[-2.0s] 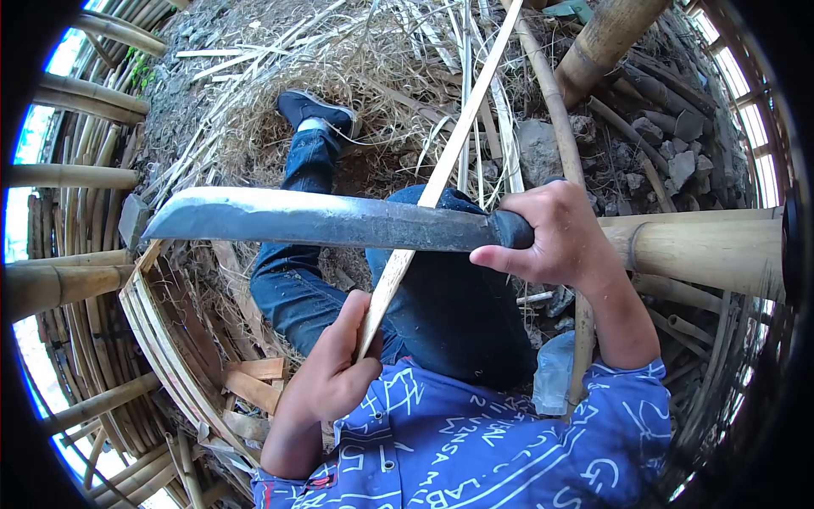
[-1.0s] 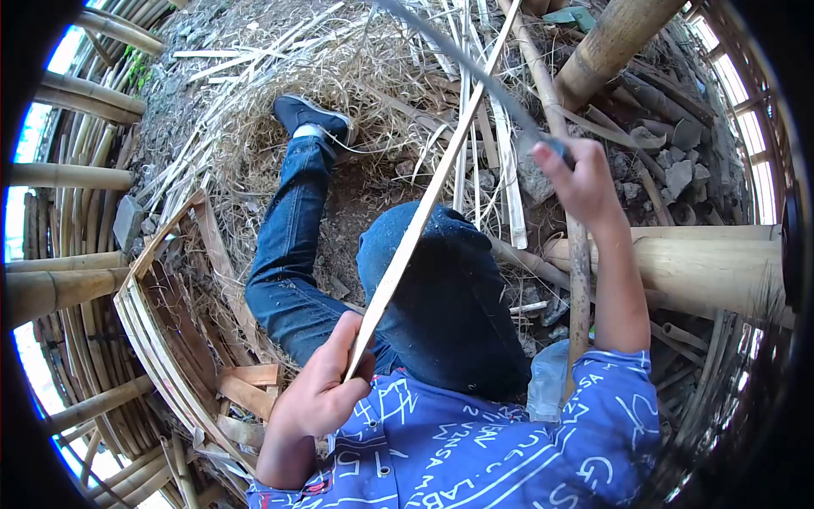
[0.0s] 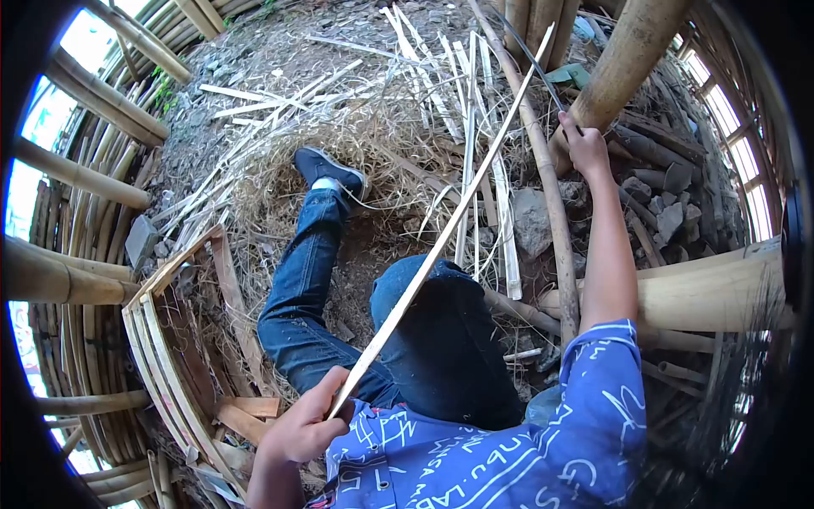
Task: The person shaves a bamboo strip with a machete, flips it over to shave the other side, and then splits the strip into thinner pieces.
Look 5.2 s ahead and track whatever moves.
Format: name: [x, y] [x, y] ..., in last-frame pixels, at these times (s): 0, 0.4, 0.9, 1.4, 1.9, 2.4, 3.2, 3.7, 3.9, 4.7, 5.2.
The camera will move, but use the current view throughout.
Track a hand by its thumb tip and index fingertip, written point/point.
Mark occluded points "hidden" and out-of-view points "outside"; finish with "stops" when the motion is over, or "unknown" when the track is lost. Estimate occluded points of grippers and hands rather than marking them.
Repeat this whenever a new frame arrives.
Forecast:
machete with black handle: [533, 61] [375, 233] [359, 285] [413, 174] [360, 256] [519, 86] [400, 210] [381, 292] [377, 292] [373, 238] [413, 176]
long flat bamboo strip: [455, 219] [447, 221] [436, 224] [428, 238] [439, 239] [437, 230] [429, 211] [439, 227] [434, 230] [441, 236] [440, 240]
left hand: [343, 420]/[349, 387] [351, 422]/[363, 388] [354, 419]/[368, 385] [340, 427]/[357, 397] [351, 424]/[368, 392] [338, 435]/[354, 398] [369, 401]/[352, 375] [380, 405]/[361, 365] [379, 406]/[361, 368] [373, 411]/[358, 379] [376, 412]/[363, 382]
right hand: [560, 110]/[570, 143] [473, 278]/[502, 284] [450, 315]/[497, 296] [492, 238]/[533, 246] [463, 295]/[494, 281] [547, 132]/[564, 156] [490, 268]/[518, 272] [478, 314]/[515, 293] [476, 312]/[514, 284] [473, 280]/[505, 269] [488, 256]/[512, 256]

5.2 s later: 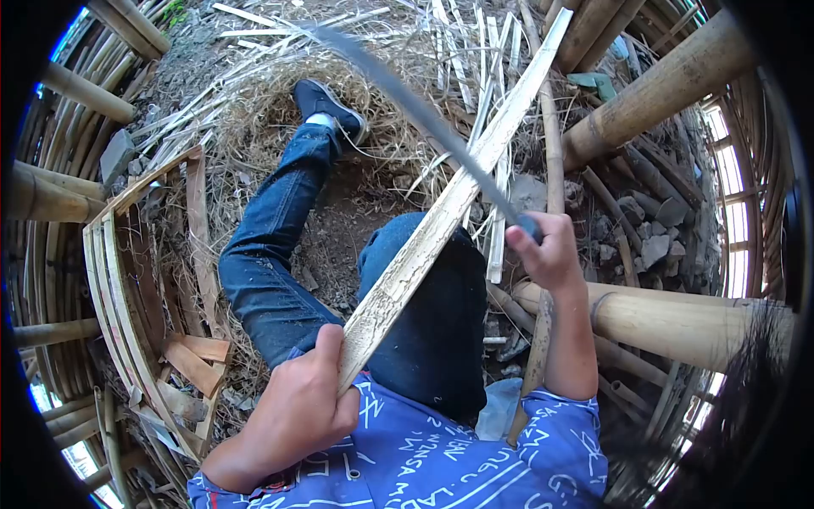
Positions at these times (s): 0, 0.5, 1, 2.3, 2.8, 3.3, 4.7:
machete with black handle: [435, 125] [524, 90] [549, 89] [555, 98] [592, 51] [583, 4] [267, 146]
long flat bamboo strip: [455, 200] [457, 196] [464, 196] [440, 160] [421, 87] [224, 52] [366, 101]
left hand: [346, 385]/[335, 347] [335, 397]/[321, 356] [336, 415]/[323, 380] [272, 416]/[262, 365] [279, 344]/[264, 319] [203, 299]/[186, 287] [243, 233]/[230, 214]
right hand: [501, 230]/[518, 237] [538, 160]/[546, 185] [560, 153]/[562, 178] [554, 169]/[557, 172] [565, 152]/[568, 168] [582, 208]/[598, 217] [353, 204]/[358, 186]

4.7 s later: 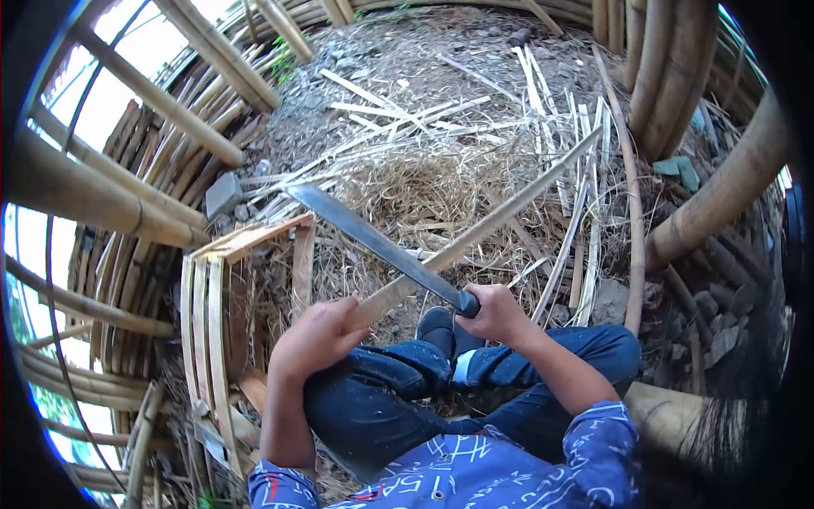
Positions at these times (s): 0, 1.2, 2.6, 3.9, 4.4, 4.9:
machete with black handle: [388, 251] [374, 223] [430, 167] [454, 181] [418, 198] [436, 201]
long flat bamboo strip: [481, 230] [434, 198] [408, 222] [424, 204] [448, 193] [449, 204]
left hand: [364, 330]/[353, 311] [340, 331]/[325, 312] [331, 327]/[318, 308] [335, 322]/[321, 303] [333, 329]/[321, 309] [338, 323]/[326, 306]
right hand: [459, 314]/[465, 298] [449, 284]/[460, 277] [479, 230]/[487, 228] [505, 227]/[513, 224] [489, 245]/[494, 240] [500, 252]/[504, 246]

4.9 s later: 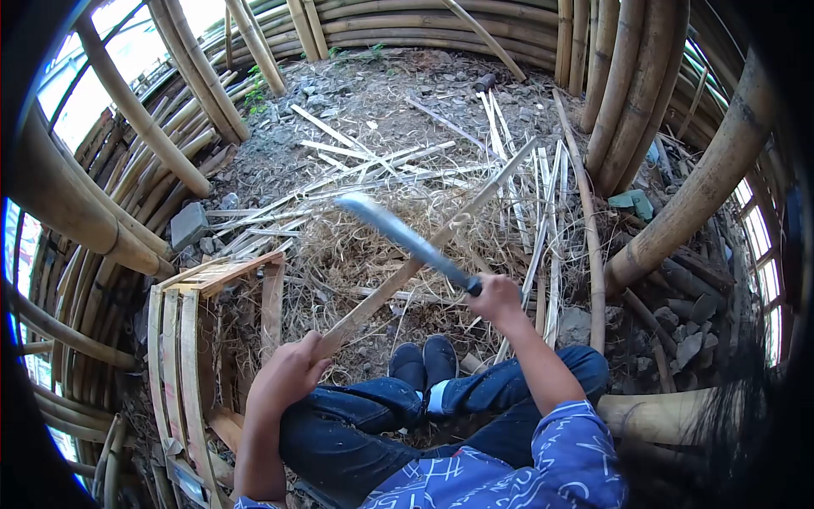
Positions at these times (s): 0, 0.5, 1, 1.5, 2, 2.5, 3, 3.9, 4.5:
machete with black handle: [412, 243] [519, 209] [435, 259] [429, 298] [442, 317] [379, 357] [413, 322] [455, 256] [477, 239]
long flat bamboo strip: [432, 246] [437, 258] [402, 249] [393, 272] [412, 343] [432, 334] [436, 328] [422, 354] [418, 375]
left hand: [329, 358]/[316, 342] [327, 362]/[317, 345] [303, 346]/[299, 335] [302, 357]/[293, 350] [393, 420]/[386, 418] [407, 429]/[404, 421] [399, 433]/[400, 428] [354, 493]/[354, 486] outside
right hand: [473, 289]/[475, 283] [526, 274]/[530, 278] [445, 328]/[449, 335] [446, 376]/[452, 383] [463, 401]/[469, 403] [437, 403]/[442, 396] [474, 349]/[479, 345] [502, 293]/[507, 291] [512, 281]/[519, 278]

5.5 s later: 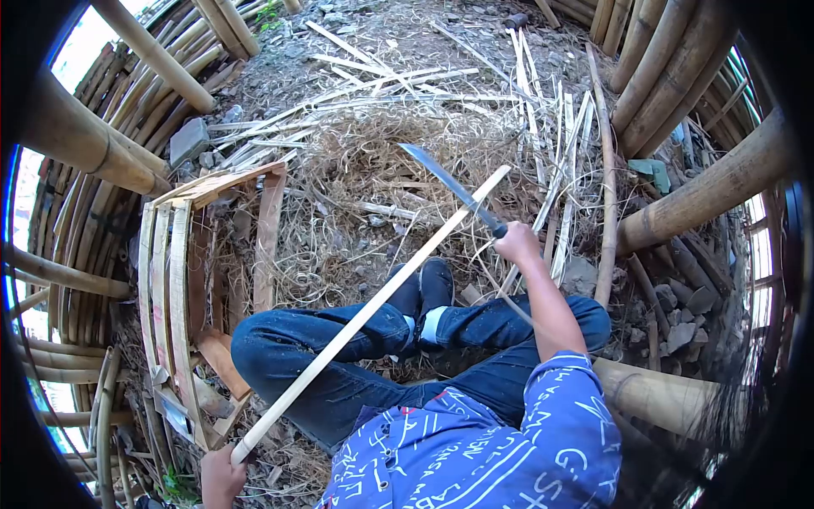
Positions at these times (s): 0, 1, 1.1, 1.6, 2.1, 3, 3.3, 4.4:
machete with black handle: [455, 188] [577, 153] [570, 158] [544, 164] [520, 167] [510, 192] [500, 185] [316, 331]
long flat bamboo strip: [379, 299] [360, 333] [360, 326] [345, 262] [411, 208] [187, 297] [185, 219] [388, 268]
left hand: [243, 458]/[235, 456] [223, 491]/[223, 490] [231, 483]/[234, 483] [231, 444]/[232, 440] [322, 398]/[323, 405] [132, 487]/[130, 483] [161, 434]/[164, 441] [378, 391]/[366, 383]
right hand: [503, 237]/[506, 233] [573, 194]/[584, 201] [575, 199]/[578, 206] [556, 231]/[559, 238] [527, 237]/[533, 242] [520, 248]/[524, 255] [519, 249]/[523, 254] [385, 379]/[409, 377]

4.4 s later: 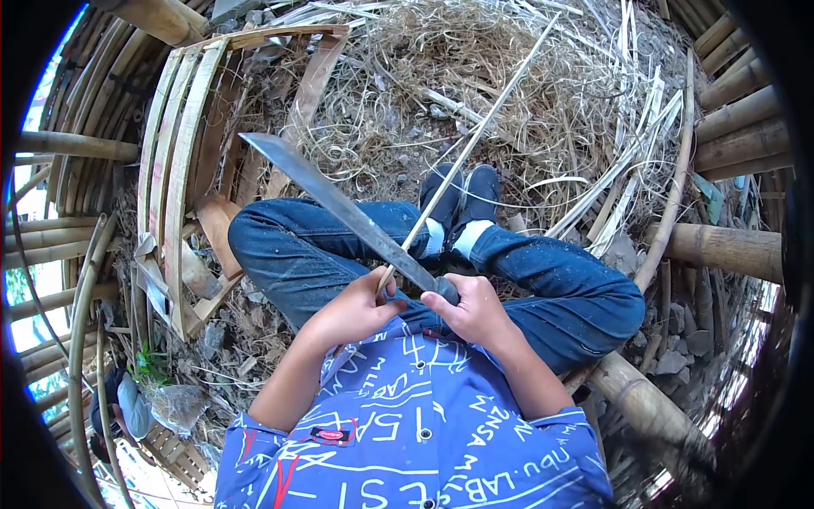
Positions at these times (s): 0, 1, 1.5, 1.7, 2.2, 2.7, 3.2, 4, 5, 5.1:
machete with black handle: [350, 213] [351, 228] [373, 220] [368, 226] [415, 184] [365, 245] [430, 165] [397, 212] [464, 143] [466, 133]
long flat bamboo strip: [460, 162] [464, 178] [465, 175] [463, 175] [442, 184] [451, 178] [454, 176] [459, 167] [460, 166] [464, 162]
left hand: [404, 306]/[392, 293] [411, 320]/[395, 306] [410, 321]/[392, 307] [400, 328]/[384, 312] [358, 346]/[344, 326] [378, 344]/[362, 328] [371, 352]/[356, 336] [366, 358]/[350, 338] [358, 334]/[348, 343] [367, 335]/[354, 340]
right hand: [421, 295]/[444, 298] [428, 296]/[450, 288] [438, 271]/[464, 268] [431, 273]/[465, 270] [471, 245]/[495, 249] [432, 284]/[465, 268] [472, 228]/[499, 241] [454, 251]/[485, 245] [516, 205]/[521, 199] [515, 201]/[519, 195]

